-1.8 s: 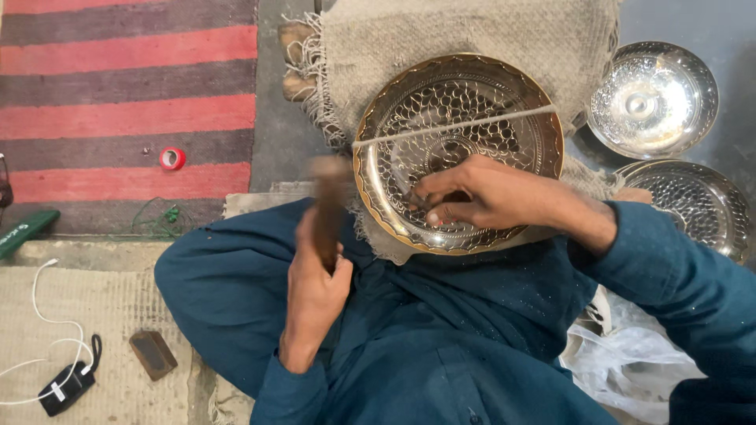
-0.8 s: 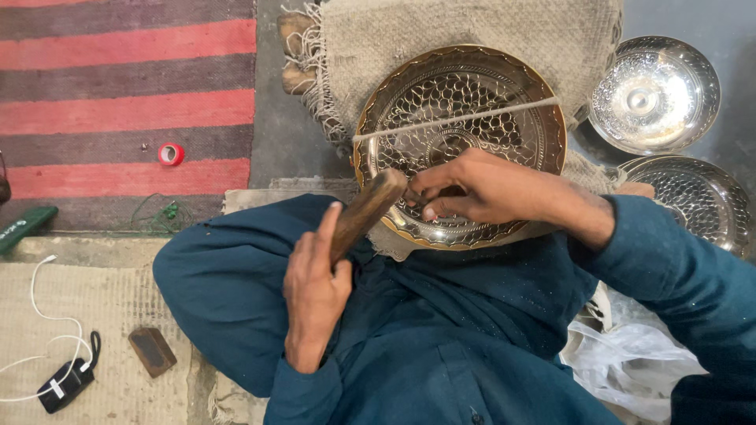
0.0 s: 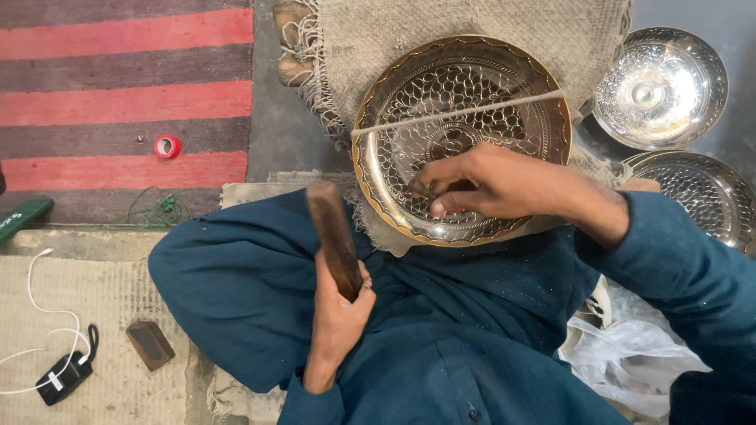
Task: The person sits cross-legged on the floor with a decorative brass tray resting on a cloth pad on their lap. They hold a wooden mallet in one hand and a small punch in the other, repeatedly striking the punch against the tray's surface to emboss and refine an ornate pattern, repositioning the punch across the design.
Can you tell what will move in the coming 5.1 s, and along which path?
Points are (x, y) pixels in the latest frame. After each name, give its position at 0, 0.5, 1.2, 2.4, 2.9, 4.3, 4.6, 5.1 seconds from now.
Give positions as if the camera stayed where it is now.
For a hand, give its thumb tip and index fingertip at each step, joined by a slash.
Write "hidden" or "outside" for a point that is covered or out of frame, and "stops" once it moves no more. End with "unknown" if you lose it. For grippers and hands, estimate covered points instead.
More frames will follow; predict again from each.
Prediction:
wooden mallet stick: (337, 246) (356, 232) (365, 227) (355, 223) (363, 223) (317, 318) (357, 334) (357, 334)
small metal punch with red tape: (425, 192) (425, 197) (427, 194) (428, 197) (431, 195) (586, 120) (590, 89) (569, 97)
left hand: (369, 282)/(342, 242) (359, 273)/(341, 218) (351, 267)/(340, 209) (344, 256)/(330, 204) (346, 253)/(330, 198) (313, 353)/(305, 301) (350, 285)/(345, 274) (371, 198)/(361, 196)
right hand: (434, 217)/(416, 194) (435, 217)/(415, 190) (436, 215)/(419, 195) (441, 216)/(421, 199) (441, 216)/(433, 204) (589, 140)/(585, 129) (589, 108)/(587, 90) (574, 120)/(574, 99)

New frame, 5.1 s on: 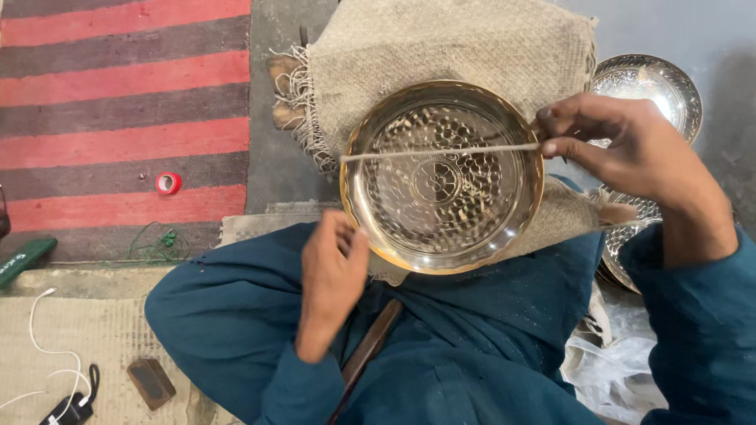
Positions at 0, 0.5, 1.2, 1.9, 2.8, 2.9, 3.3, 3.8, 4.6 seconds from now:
wooden mallet stick: (363, 357) (363, 357) (297, 322) (309, 248) (293, 244) (296, 236) (290, 231) (295, 244) (298, 236)
small metal punch with red tape: (547, 128) (570, 135) (379, 200) stops
left hand: (366, 229)/(355, 226) (331, 276)/(329, 271) (310, 369)/(304, 327) (315, 287)/(295, 240) (293, 269)/(271, 215) (290, 268)/(277, 214) (289, 266)/(277, 214) (294, 267)/(282, 216) (294, 264)/(278, 209)
right hand: (553, 149)/(551, 129) (566, 150)/(561, 136) (387, 218)/(373, 201) (385, 218)/(373, 200) (386, 217)/(376, 198) (388, 216)/(377, 198) (384, 216)/(372, 199) stops

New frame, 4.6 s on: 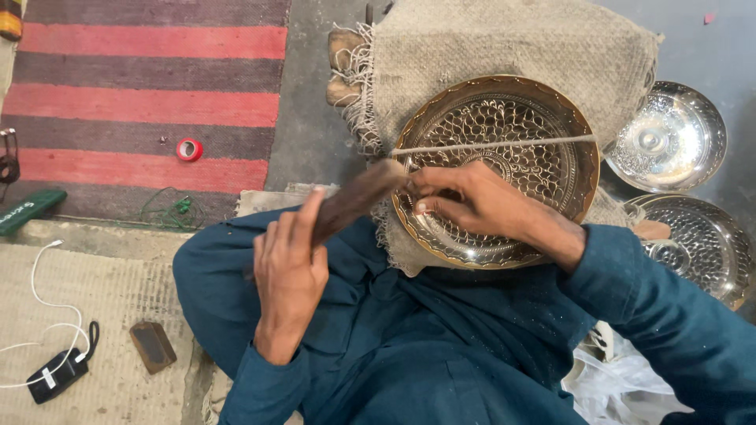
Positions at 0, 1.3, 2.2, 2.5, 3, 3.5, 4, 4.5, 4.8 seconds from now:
wooden mallet stick: (334, 215) (328, 219) (340, 247) (355, 245) (368, 225) (371, 206) (368, 212) (370, 217) (361, 198)
small metal punch with red tape: (415, 187) (405, 193) (480, 204) (462, 204) stops
left hand: (320, 244)/(314, 187) (313, 247)/(295, 194) (351, 283)/(341, 250) (366, 285)/(357, 249) (355, 264)/(354, 206) (350, 247)/(361, 186) (349, 241)/(359, 182) stops
right hand: (420, 209)/(408, 193) (410, 213)/(396, 199) (474, 220)/(474, 199) (463, 225)/(456, 198) (457, 225)/(455, 197) stops

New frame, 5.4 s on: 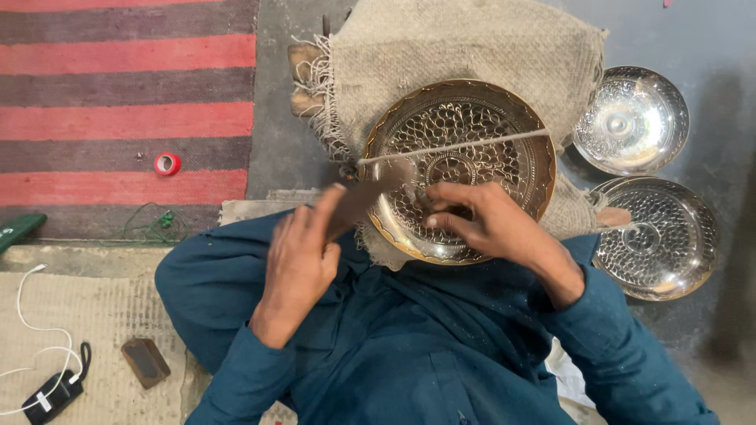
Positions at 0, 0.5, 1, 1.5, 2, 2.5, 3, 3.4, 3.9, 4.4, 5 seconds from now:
wooden mallet stick: (348, 213) (332, 195) (314, 201) (343, 241) (351, 231) (342, 226) (355, 228) (346, 224) (352, 227) (344, 218) (346, 230)
left hand: (332, 239)/(327, 181) (335, 237)/(319, 179) (328, 243)/(311, 189) (353, 285)/(339, 237) (344, 273)/(333, 219) (335, 269)/(333, 210) (337, 265)/(331, 211) (334, 260)/(334, 206) (333, 258)/(335, 203) (339, 258)/(331, 201) (330, 270)/(328, 214)

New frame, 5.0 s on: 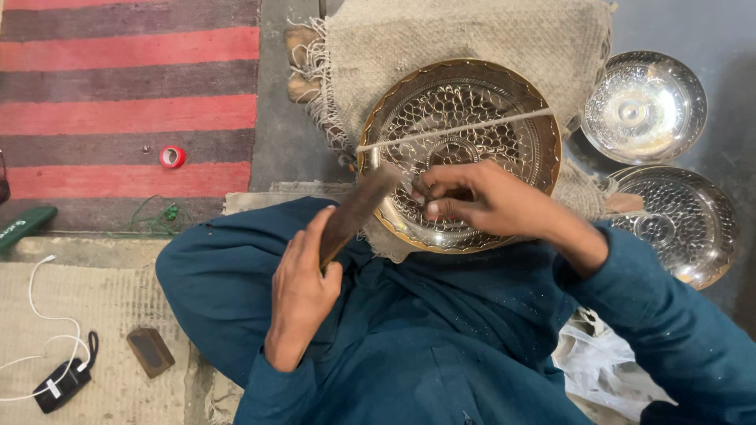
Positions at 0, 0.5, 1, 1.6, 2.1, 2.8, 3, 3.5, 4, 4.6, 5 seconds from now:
wooden mallet stick: (347, 221) (355, 250) (347, 238) (331, 237) (357, 237) (362, 234) (364, 235) (363, 235) (338, 237) (330, 235) (348, 237)
left hand: (331, 262)/(329, 205) (367, 292)/(346, 242) (351, 279)/(334, 224) (345, 276)/(327, 225) (345, 270)/(329, 222) (347, 265)/(328, 213) (348, 268)/(334, 213) (348, 269)/(332, 216) (354, 279)/(330, 234) (366, 274)/(336, 230) (357, 274)/(341, 221)
right hand: (426, 217)/(412, 199) (430, 232)/(408, 208) (427, 228)/(405, 203) (428, 229)/(407, 205) (432, 230)/(410, 208) (435, 228)/(413, 207) stops

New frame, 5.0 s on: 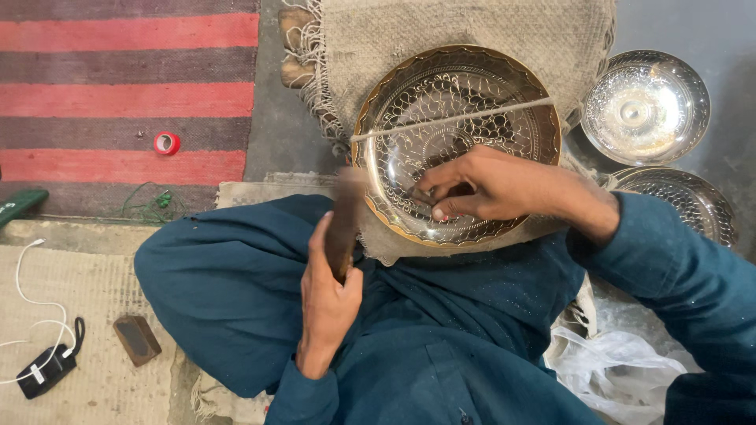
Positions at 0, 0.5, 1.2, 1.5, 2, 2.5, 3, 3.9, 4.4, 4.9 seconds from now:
wooden mallet stick: (343, 230) (367, 230) (343, 225) (350, 227) (365, 226) (341, 225) (340, 232) (358, 231) (370, 232) (335, 228)

